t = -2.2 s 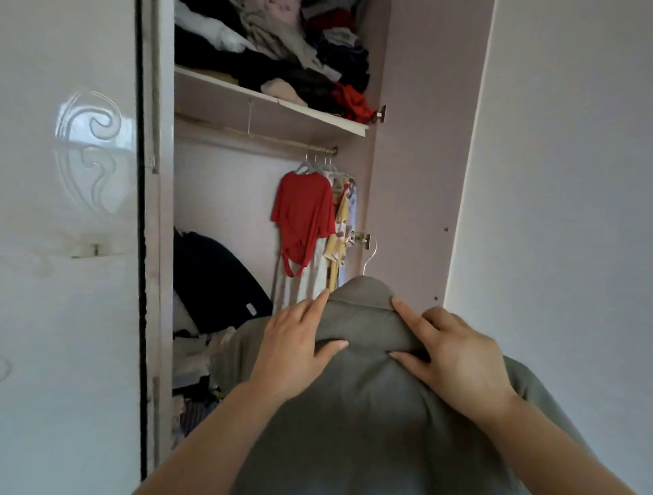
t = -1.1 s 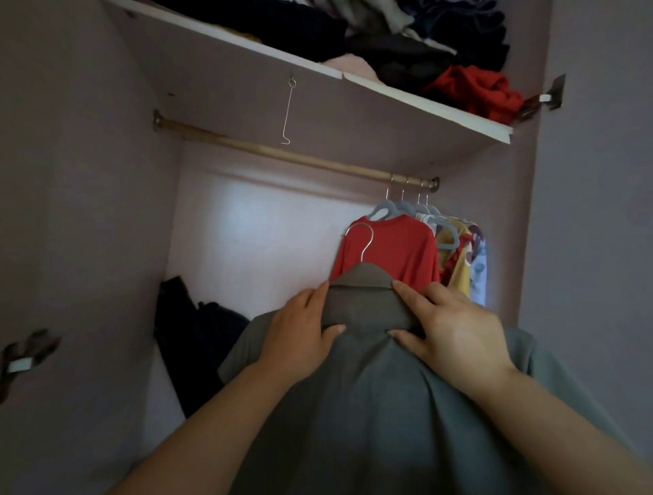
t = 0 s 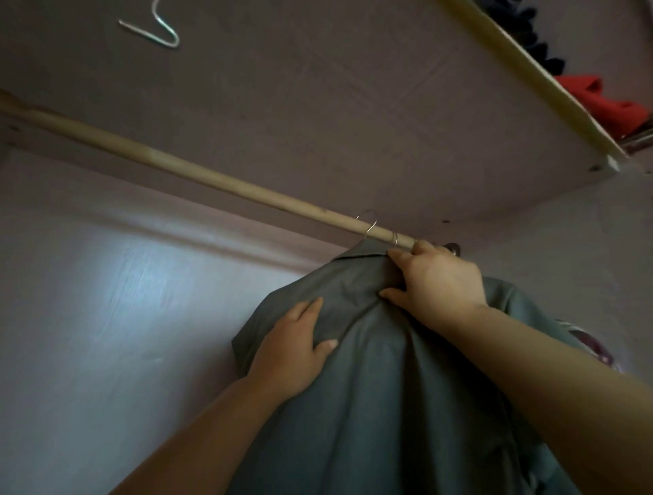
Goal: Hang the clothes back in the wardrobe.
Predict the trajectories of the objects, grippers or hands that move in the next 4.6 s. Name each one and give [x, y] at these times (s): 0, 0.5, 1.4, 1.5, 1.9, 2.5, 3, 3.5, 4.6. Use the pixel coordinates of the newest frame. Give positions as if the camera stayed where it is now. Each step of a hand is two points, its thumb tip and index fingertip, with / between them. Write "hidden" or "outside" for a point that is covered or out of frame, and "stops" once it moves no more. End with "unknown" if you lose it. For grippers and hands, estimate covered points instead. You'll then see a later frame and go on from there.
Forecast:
olive green collared shirt on hanger: [377, 388] [342, 435] outside stops
left hand: [335, 334]/[318, 288] [319, 387]/[301, 338] unknown
right hand: [377, 285]/[389, 251] [355, 366]/[357, 317] unknown

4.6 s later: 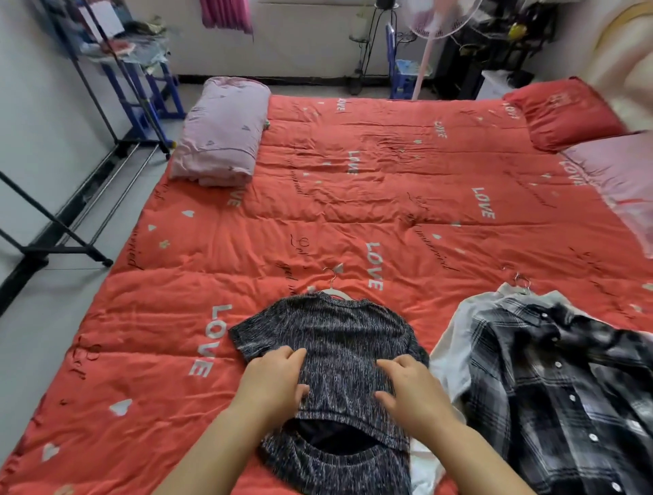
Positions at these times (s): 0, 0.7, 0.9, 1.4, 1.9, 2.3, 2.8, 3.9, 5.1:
dark grey speckled top on hanger: [337, 383] [337, 383] [337, 365] [336, 353] [291, 286] [90, 304] hidden hidden hidden
left hand: [309, 377]/[305, 338] [316, 306]/[310, 284] [319, 305]/[313, 280] [312, 292]/[305, 271] [243, 248]/[245, 230] outside unknown
right hand: [372, 384]/[373, 350] [341, 297]/[341, 286] [337, 291]/[334, 280] [335, 284]/[333, 275] [297, 226]/[285, 204] [111, 135]/[70, 97] unknown

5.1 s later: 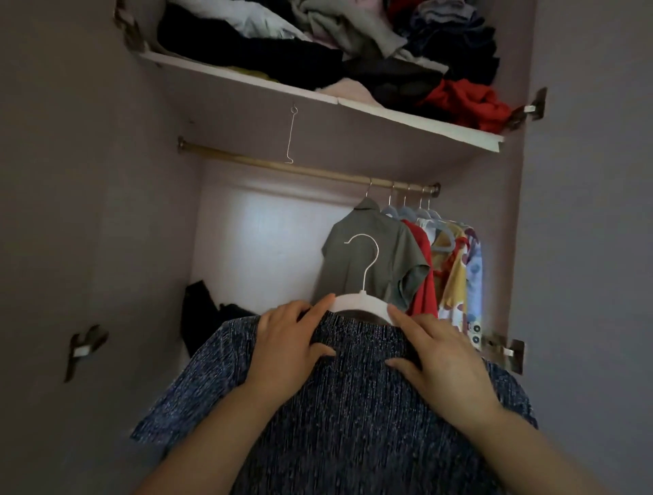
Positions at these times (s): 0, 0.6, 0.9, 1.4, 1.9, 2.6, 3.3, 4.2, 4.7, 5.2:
dark grey speckled top on hanger: [352, 418] [342, 301] [341, 269] [346, 267] [344, 287] [344, 287] [344, 287] hidden hidden hidden
left hand: [336, 339]/[328, 285] [327, 252]/[319, 225] [328, 231]/[319, 208] [329, 241]/[322, 222] [314, 286]/[312, 270] [319, 450]/[319, 422] outside unknown
right hand: [384, 364]/[389, 306] [352, 260]/[359, 234] [343, 218]/[351, 201] [345, 218]/[350, 205] [326, 300]/[325, 282] [358, 468]/[362, 428] outside unknown

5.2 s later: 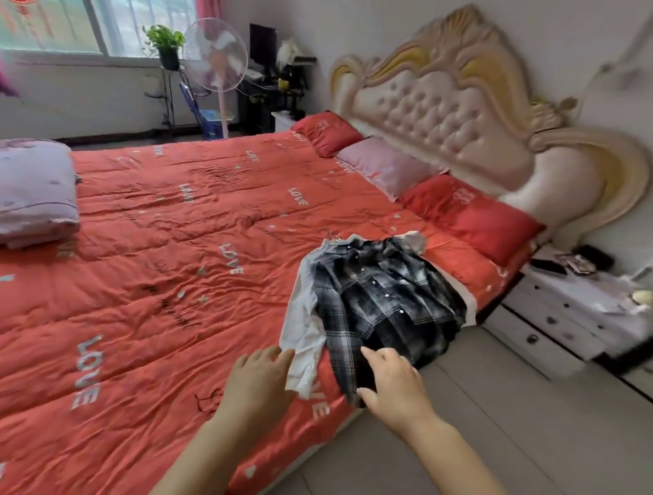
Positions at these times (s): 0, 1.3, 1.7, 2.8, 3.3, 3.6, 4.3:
black and white plaid shirt on hanger: [383, 301] [383, 301] [383, 301] [369, 254] [395, 293] outside hidden
left hand: [302, 381]/[299, 336] [378, 230]/[367, 216] [360, 229]/[347, 221] [347, 218]/[333, 207] [381, 274]/[371, 261] outside unknown
right hand: [353, 381]/[359, 338] [400, 229]/[394, 216] [369, 224]/[364, 222] [353, 218]/[351, 211] [392, 256]/[385, 248] outside unknown

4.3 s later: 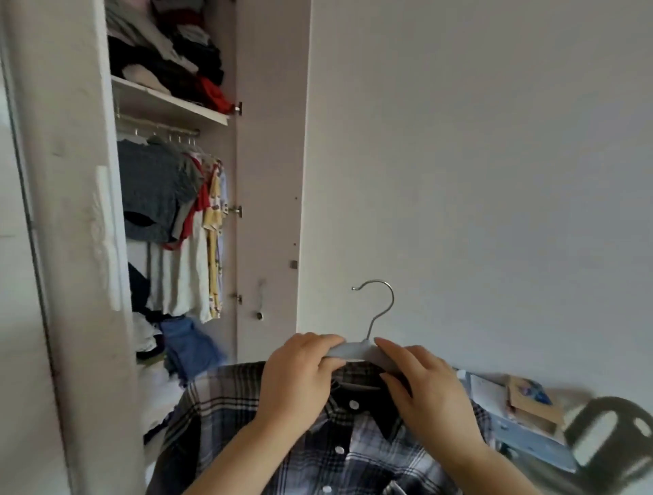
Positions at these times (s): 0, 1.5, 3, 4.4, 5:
black and white plaid shirt on hanger: [337, 454] [201, 256] [113, 180] [132, 211] [132, 211]
left hand: [340, 370]/[345, 350] [193, 205]/[192, 198] [106, 149]/[101, 138] [130, 255]/[119, 246] [177, 327]/[156, 321]
right hand: [381, 380]/[375, 342] [212, 210]/[207, 199] [127, 143]/[119, 136] [157, 250]/[150, 244] [190, 309]/[174, 304]

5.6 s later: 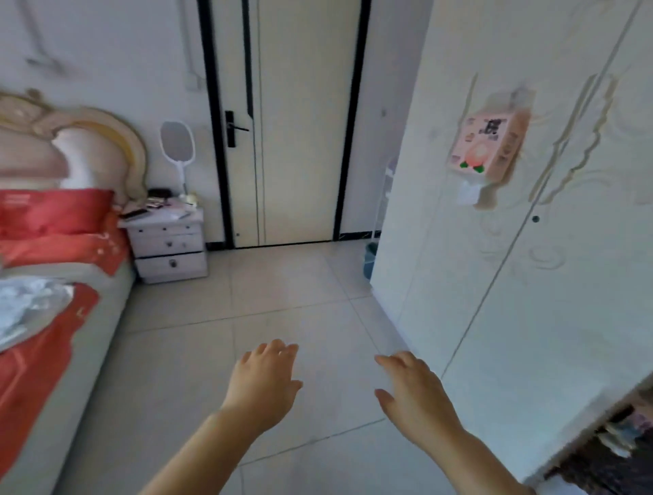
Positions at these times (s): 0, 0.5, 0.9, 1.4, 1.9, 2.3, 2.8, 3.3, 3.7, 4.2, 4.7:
white shirt with black lettering on hanger: [26, 306] [26, 306] [26, 306] [26, 306] [26, 306] [26, 306] [26, 306] [26, 306] outside outside outside
left hand: [306, 368]/[300, 329] [69, 358]/[56, 332] outside outside outside outside outside outside outside outside outside
right hand: [372, 379]/[369, 343] [145, 340]/[140, 316] [64, 295]/[52, 280] outside outside outside outside outside outside outside outside

